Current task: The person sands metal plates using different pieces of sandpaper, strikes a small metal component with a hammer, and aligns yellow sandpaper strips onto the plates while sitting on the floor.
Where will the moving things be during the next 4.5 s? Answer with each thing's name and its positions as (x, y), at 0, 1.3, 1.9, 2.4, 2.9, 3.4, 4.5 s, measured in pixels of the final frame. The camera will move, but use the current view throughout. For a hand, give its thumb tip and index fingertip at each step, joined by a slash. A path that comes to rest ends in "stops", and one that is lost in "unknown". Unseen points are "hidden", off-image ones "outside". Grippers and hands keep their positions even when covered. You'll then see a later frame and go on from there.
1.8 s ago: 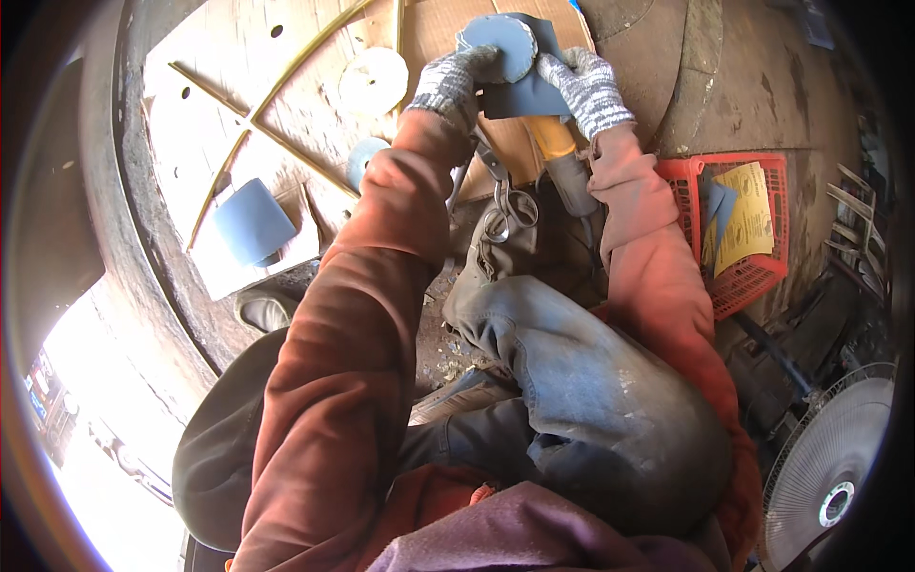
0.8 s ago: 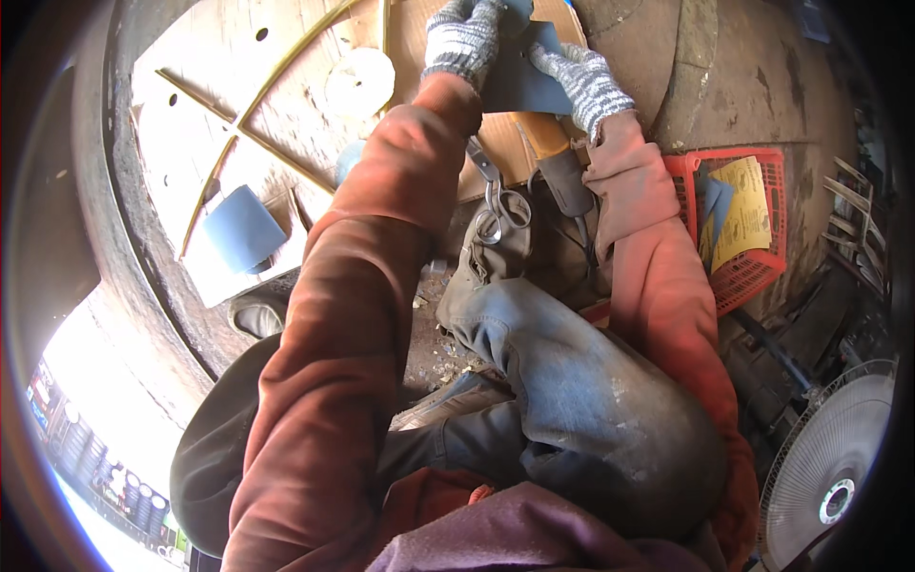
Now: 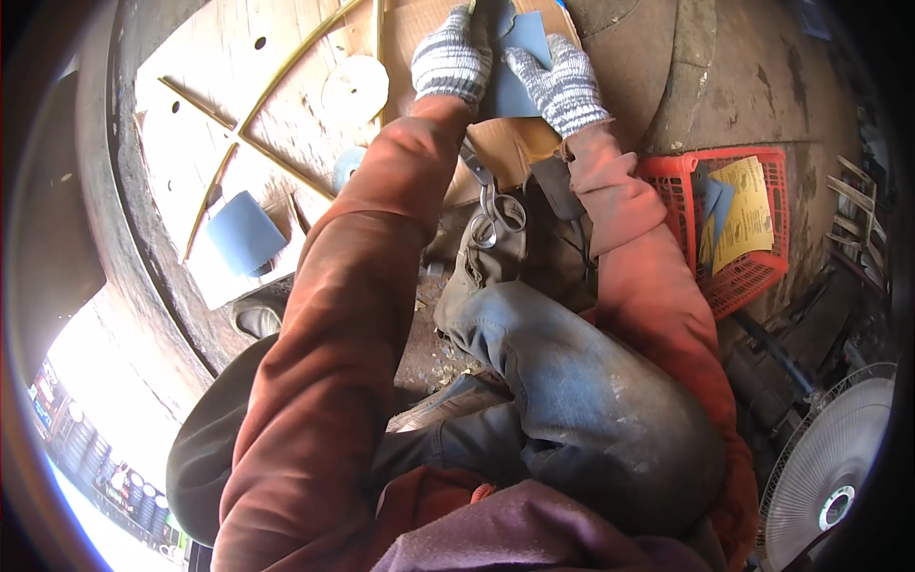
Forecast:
ragged blue sandpaper disc: (495, 16) (339, 55) (311, 137) stops
round blue sandpaper disc: hidden (317, 60) (281, 117) stops
small gray and reddish backing disc: (349, 169) (349, 169) (349, 169) (378, 109) (410, 57) (431, 56) hidden
square blue sandpaper sheet with center hole: (515, 64) (514, 66) (511, 63) (510, 62) (496, 66) (508, 49) (503, 70)
left hand: (486, 12)/(473, 17) (316, 67)/(335, 60) (302, 135)/(259, 118) (344, 146)/(344, 137) (402, 65)/(406, 62) (416, 63)/(418, 53) (467, 44)/(450, 39)
right hand: (507, 53)/(547, 41) (521, 56)/(529, 55) (517, 54)/(522, 48) (516, 57)/(530, 47) (510, 53)/(526, 48) (525, 27)/(539, 20) (516, 58)/(525, 54)

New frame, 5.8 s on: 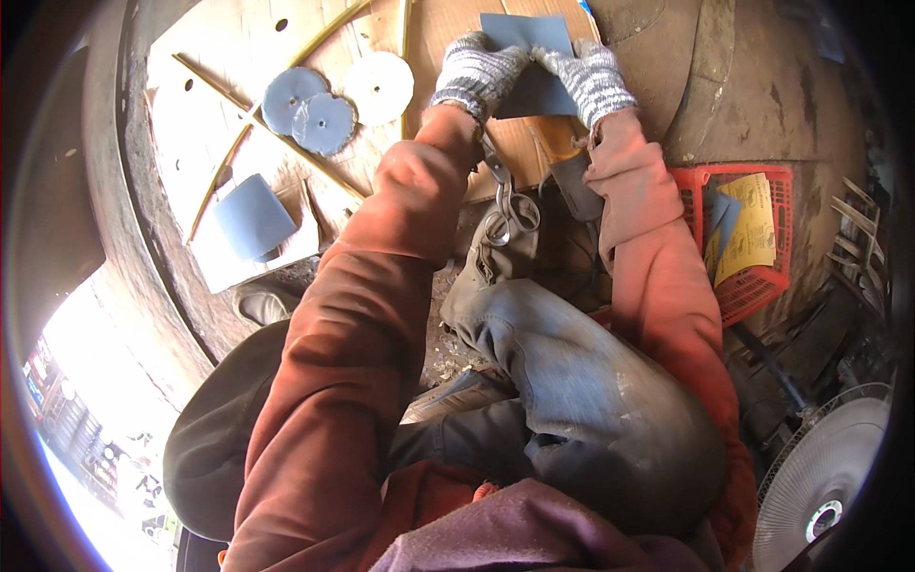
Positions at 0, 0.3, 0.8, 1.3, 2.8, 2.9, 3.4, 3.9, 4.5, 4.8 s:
square blue sandpaper sheet with center hole: (529, 61) (520, 58) (521, 82) stops
square blue sandpaper sheet with center hole: (370, 277) (370, 277) (370, 277) (370, 277) (447, 235) (484, 309) outside (469, 563) (573, 22) (560, 44)
square blue sandpaper sheet with dark back: hidden hidden (334, 260) (334, 260) (396, 47) (394, 14) outside (293, 355) (390, 216) (409, 147)
left hand: (524, 51)/(506, 49) (522, 54)/(495, 48) (254, 84)/(238, 79) (335, 162)/(329, 151) (345, 202)/(387, 132) (290, 210)/(414, 116) outside/(281, 535) (209, 421)/(202, 377) (351, 196)/(370, 174) (396, 132)/(403, 119)
right hand: (530, 55)/(553, 52) (539, 58)/(560, 57) (577, 88)/(598, 66) (499, 157)/(501, 139) (495, 194)/(506, 78) (550, 217)/(580, 48) outside (576, 509)/(595, 500) (609, 28)/outside (558, 49)/(560, 59)

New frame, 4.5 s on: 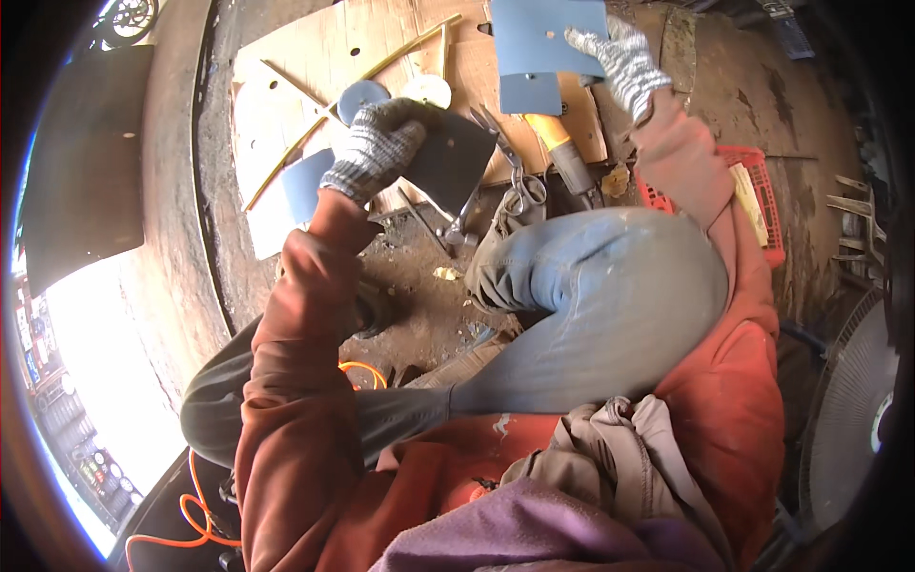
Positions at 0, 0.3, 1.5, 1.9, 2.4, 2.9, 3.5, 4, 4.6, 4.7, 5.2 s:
square blue sandpaper sheet with center hole: (550, 34) (556, 63) (546, 73) (536, 71) (540, 77) hidden hidden hidden hidden hidden hidden
square blue sandpaper sheet with dark back: (445, 157) (460, 119) (521, 104) (522, 93) (523, 78) (524, 63) (539, 72) (542, 72) (541, 72) (538, 71) (533, 66)
left hand: (423, 130)/(436, 122) (451, 111)/(455, 107) (534, 71)/(508, 61) (537, 62)/(511, 60) (528, 62)/(505, 51) (514, 66)/(499, 47) (524, 77)/(515, 55) (539, 76)/(523, 73) (534, 76)/(522, 76) (514, 69)/(514, 75) (525, 73)/(512, 58)
right hand: (574, 37)/(572, 25) (557, 70)/(560, 79) (525, 85)/(514, 99) (574, 78)/(591, 89) (543, 77)/(566, 87) (537, 97)/(552, 91) (543, 78)/(552, 88) (546, 85)/(551, 88) (549, 78)/(553, 81) stops

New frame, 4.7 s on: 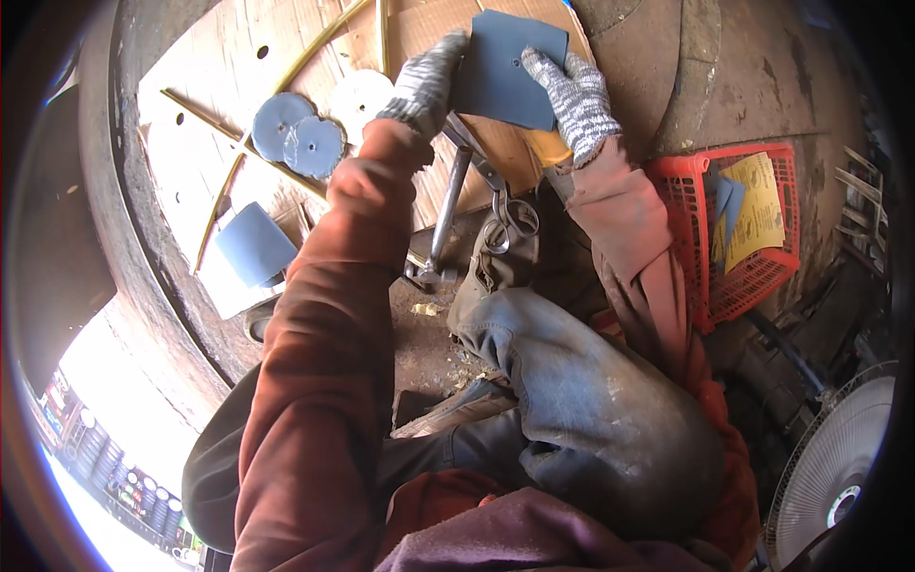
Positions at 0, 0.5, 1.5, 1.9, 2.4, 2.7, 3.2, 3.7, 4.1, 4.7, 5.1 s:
square blue sandpaper sheet with center hole: hidden hidden (508, 68) (513, 65) (520, 66) (522, 65) (521, 65) (524, 63) (519, 69) (518, 67) (530, 118)
square blue sandpaper sheet with dark back: (515, 66) (508, 66) (278, 198) (263, 223) (263, 223) (263, 223) (263, 223) (263, 223) (263, 223) (265, 206) (511, 64)
left hand: (475, 47)/(477, 50) (493, 59)/(471, 34) (269, 165)/(263, 145) (502, 63)/(476, 55) (511, 60)/(498, 56) (511, 54)/(502, 50) (506, 53)/(501, 52) (526, 63)/(505, 58) (327, 118)/(299, 98) (271, 191)/(264, 176) (493, 41)/(479, 33)
right hand: (527, 57)/(530, 55) (523, 57)/(530, 59) (523, 59)/(524, 56) (522, 53)/(527, 57) (531, 52)/(541, 55) (525, 54)/(535, 58) (520, 56)/(539, 56) (524, 55)/(557, 56) (530, 63)/(538, 63) (537, 60)/(547, 62) (532, 63)/(549, 60)

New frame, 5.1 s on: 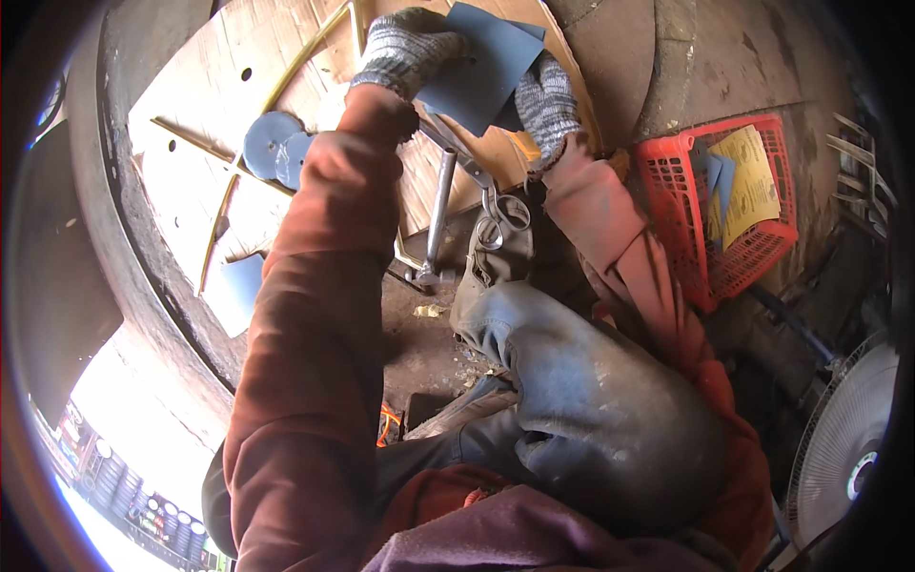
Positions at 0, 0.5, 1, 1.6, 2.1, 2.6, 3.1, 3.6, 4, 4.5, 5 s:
square blue sandpaper sheet with center hole: (512, 114) hidden hidden hidden hidden hidden hidden (499, 41) (507, 41) hidden hidden
square blue sandpaper sheet with dark back: (478, 64) (499, 65) (491, 67) (494, 69) (495, 86) (481, 89) (473, 88) (471, 88) (474, 87) (469, 85) (465, 86)
left hand: (466, 42)/(452, 36) (483, 52)/(454, 51) (465, 50)/(428, 34) (486, 64)/(465, 65) (496, 84)/(475, 85) (499, 83)/(474, 71) (459, 71)/(466, 34) (451, 54)/(459, 28) (451, 51)/(460, 28) (451, 55)/(456, 35) (449, 55)/(454, 35)
right hand: (509, 59)/(525, 55) (555, 42)/(513, 62) (487, 62)/(512, 62) (491, 54)/(506, 55) (505, 68)/(531, 50) (502, 64)/(511, 30) (496, 67)/(499, 33) (499, 71)/(521, 50) (502, 73)/(529, 59) (500, 68)/(505, 29) (498, 67)/(501, 32)

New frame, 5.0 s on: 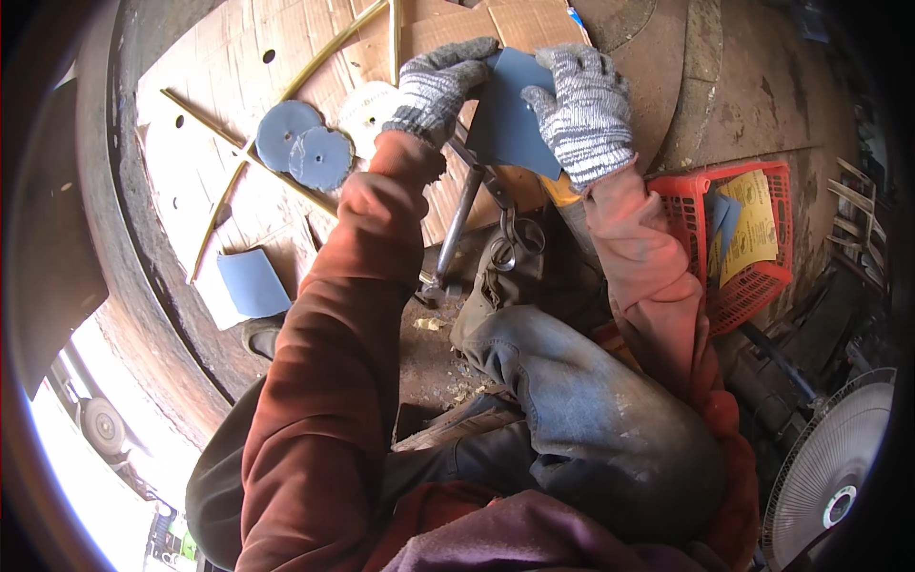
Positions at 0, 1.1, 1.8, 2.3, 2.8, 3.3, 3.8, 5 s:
square blue sandpaper sheet with center hole: hidden hidden (496, 61) (497, 62) (566, 158) (561, 159) (550, 165) (498, 74)
square blue sandpaper sheet with center hole: hidden hidden (562, 158) (565, 155) (506, 65) (499, 69) (514, 68) (526, 159)
left hand: (488, 68)/(494, 48) (516, 110)/(522, 82) (490, 76)/(490, 52) (492, 79)/(492, 56) (491, 77)/(499, 52) (477, 68)/(480, 49) (472, 77)/(480, 54) (474, 70)/(492, 70)
right hand: (536, 89)/(545, 54) (542, 94)/(538, 65) (538, 91)/(555, 68) (531, 90)/(546, 47) (531, 87)/(538, 50) (526, 92)/(529, 60) (536, 88)/(540, 59) (539, 100)/(520, 66)

